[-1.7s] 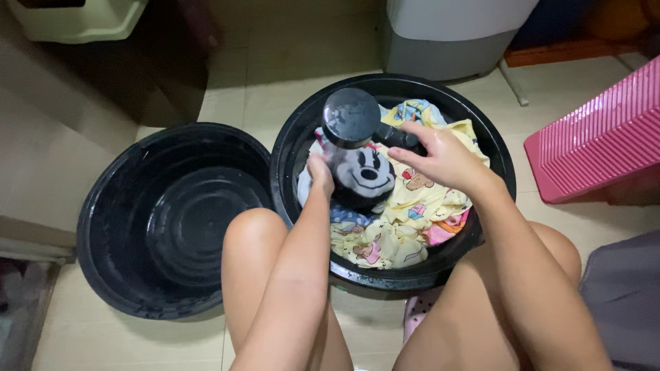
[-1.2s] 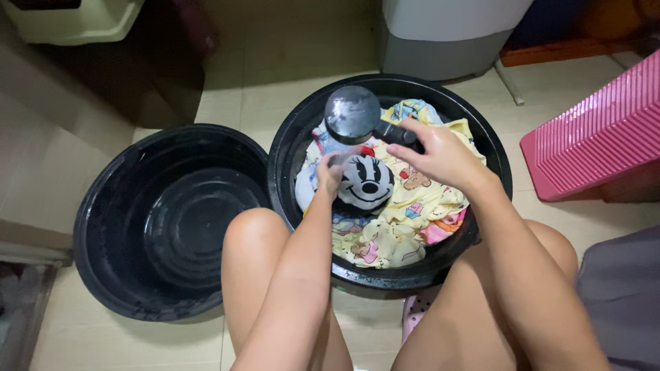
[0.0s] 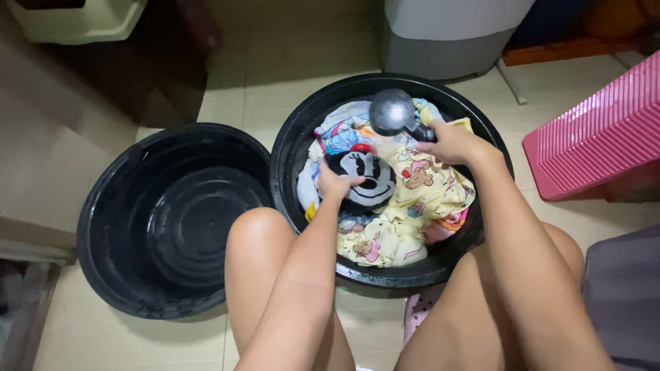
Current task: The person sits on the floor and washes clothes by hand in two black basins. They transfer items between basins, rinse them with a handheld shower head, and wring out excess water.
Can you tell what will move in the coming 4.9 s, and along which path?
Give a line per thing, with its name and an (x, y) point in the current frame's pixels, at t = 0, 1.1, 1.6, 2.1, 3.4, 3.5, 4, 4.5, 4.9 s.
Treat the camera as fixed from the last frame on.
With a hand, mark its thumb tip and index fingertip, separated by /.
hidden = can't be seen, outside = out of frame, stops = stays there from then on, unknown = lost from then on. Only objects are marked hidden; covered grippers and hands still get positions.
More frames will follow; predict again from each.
black handheld shower head: (399, 116) (452, 141) (452, 141) (452, 141) (405, 124) (383, 132) (383, 105) (394, 96) (400, 86)
Minnie Mouse plush toy with blue polka-dot dress: (361, 185) (385, 134) (373, 152) (378, 180) (361, 182) (359, 181) (360, 178) (348, 179) (350, 181)
left hand: (363, 179)/(320, 160) (393, 131)/(385, 94) (340, 135)/(353, 128) (358, 156)/(382, 159) (327, 152)/(324, 154) (335, 153)/(333, 153) (356, 141)/(359, 140) (377, 182)/(374, 154) (331, 150)/(327, 145)
right hand: (418, 147)/(427, 130) (429, 93)/(397, 97) (380, 113)/(388, 107) (368, 147)/(377, 141) (425, 161)/(423, 140) (408, 156)/(411, 145) (397, 147)/(405, 139) (404, 153)/(410, 138) (408, 143)/(414, 132)

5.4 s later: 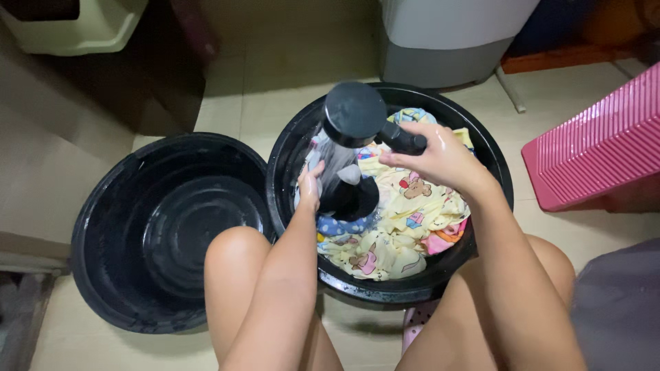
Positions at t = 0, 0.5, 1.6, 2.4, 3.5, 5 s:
black handheld shower head: (367, 121) (380, 115) (379, 137) (371, 162) (403, 139) (412, 160)
Minnie Mouse plush toy with blue polka-dot dress: (346, 192) (349, 193) (358, 190) (368, 197) (359, 183) (362, 185)
left hand: (323, 162)/(318, 153) (333, 166)/(326, 154) (327, 166)/(311, 172) (326, 183)/(329, 190) (339, 164)/(353, 171) (361, 159)/(338, 149)
right hand: (382, 157)/(391, 145) (391, 154)/(403, 142) (380, 165)/(384, 152) (387, 188)/(387, 168) (421, 165)/(432, 148) (420, 169)/(438, 162)

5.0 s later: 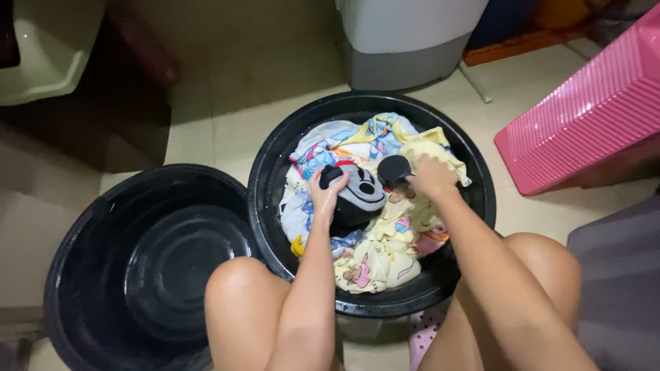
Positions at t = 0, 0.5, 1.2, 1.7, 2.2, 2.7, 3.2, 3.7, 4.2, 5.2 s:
black handheld shower head: (399, 173) (415, 174) stops
Minnie Mouse plush toy with blue polka-dot dress: (352, 200) (359, 191) (359, 175) (354, 187) (338, 160) (375, 169) (364, 174) (361, 199) (366, 167) (356, 181)
left hand: (346, 174)/(322, 167) (356, 169)/(348, 147) (353, 126)/(349, 130) (321, 163)/(337, 159) (280, 139)/(293, 136) (329, 152)/(340, 150) (322, 153)/(334, 156) (341, 179)/(367, 181) (312, 140)/(329, 129) (378, 189)/(366, 175)
right hand: (406, 176)/(421, 166) (416, 154)/(362, 178) (383, 132)/(370, 134) (345, 155)/(352, 145) (409, 142)/(368, 170) (404, 110)/(373, 128) (395, 130)/(379, 135) (367, 168)/(366, 171) (408, 120)/(386, 123) (407, 124)/(386, 127)

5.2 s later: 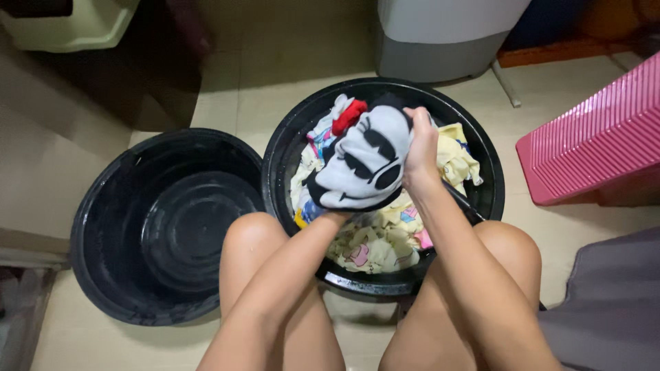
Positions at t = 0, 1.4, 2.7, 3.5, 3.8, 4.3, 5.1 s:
black handheld shower head: (455, 195) (455, 195) (455, 195) (455, 195) (455, 195) (455, 195) (414, 164)
Minnie Mouse plush toy with blue polka-dot dress: (361, 163) (273, 188) (291, 186) (303, 187) (319, 186) (325, 183) (303, 183)
left hand: (383, 175)/(374, 161) (273, 152)/(282, 172) (342, 172)/(331, 167) (312, 153)/(323, 156) (364, 175)/(349, 141) (345, 159)/(348, 162) (299, 170)/(313, 164)
right hand: (415, 111)/(395, 112) (302, 199)/(303, 193) (271, 176)/(290, 175) (377, 152)/(343, 168) (384, 154)/(360, 164) (367, 159)/(365, 158) (417, 179)/(446, 170)

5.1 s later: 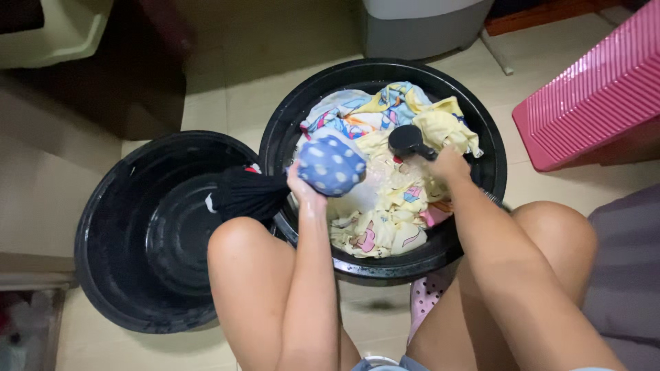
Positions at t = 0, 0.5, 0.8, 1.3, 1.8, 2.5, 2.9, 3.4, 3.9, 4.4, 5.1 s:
black handheld shower head: (412, 144) (377, 108) (363, 141) (358, 154) (359, 138) (386, 128) (405, 124) (392, 114) (386, 125) (405, 124) (370, 151)
Minnie Mouse plush toy with blue polka-dot dress: (301, 175) (309, 187) (310, 187) (311, 190) (315, 190) stops
left hand: (296, 163)/(310, 155) (325, 166)/(334, 164) (324, 164)/(335, 160) (326, 166)/(339, 162) (333, 175)/(337, 177) (324, 177)/(335, 162) (318, 176)/(332, 159) (315, 175)/(337, 156) (321, 170)/(335, 154) (317, 168)/(335, 151) (325, 169)/(341, 159)
right hand: (416, 160)/(445, 148) (414, 151)/(419, 135) (405, 177)/(400, 158) (401, 182)/(399, 163) (399, 170)/(396, 148) (430, 163)/(435, 147) (451, 162)/(455, 151) (431, 158)/(432, 136) (428, 166)/(429, 147) (452, 163)/(456, 157) (413, 183)/(409, 156)

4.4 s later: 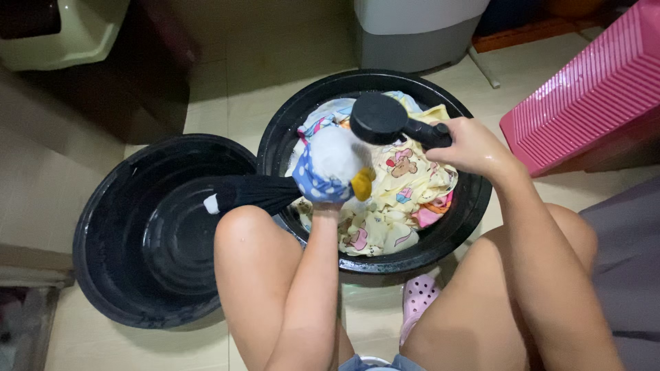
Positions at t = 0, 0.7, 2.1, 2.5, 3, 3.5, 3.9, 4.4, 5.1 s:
black handheld shower head: (391, 123) (358, 147) (391, 147) (404, 152) (404, 152) (404, 152) (404, 152) (404, 152) (398, 150)
Minnie Mouse plush toy with blue polka-dot dress: (307, 181) (309, 186) (305, 183) (306, 176) (316, 175) (324, 187) (302, 156) (103, 205) (136, 244)
left hand: (310, 167)/(327, 151) (317, 169)/(333, 160) (311, 156)/(324, 148) (318, 149)/(331, 138) (330, 153)/(334, 154) (340, 169)/(354, 162) (282, 125)/(298, 124) (51, 153)/(60, 156) (191, 111)/(193, 106)
right hand: (432, 156)/(436, 152) (397, 175)/(393, 151) (393, 139)/(411, 132) (360, 126)/(338, 143) (354, 139)/(355, 142) (341, 161)/(349, 155) (348, 131)/(349, 126) (323, 169)/(322, 155) (405, 166)/(417, 158)

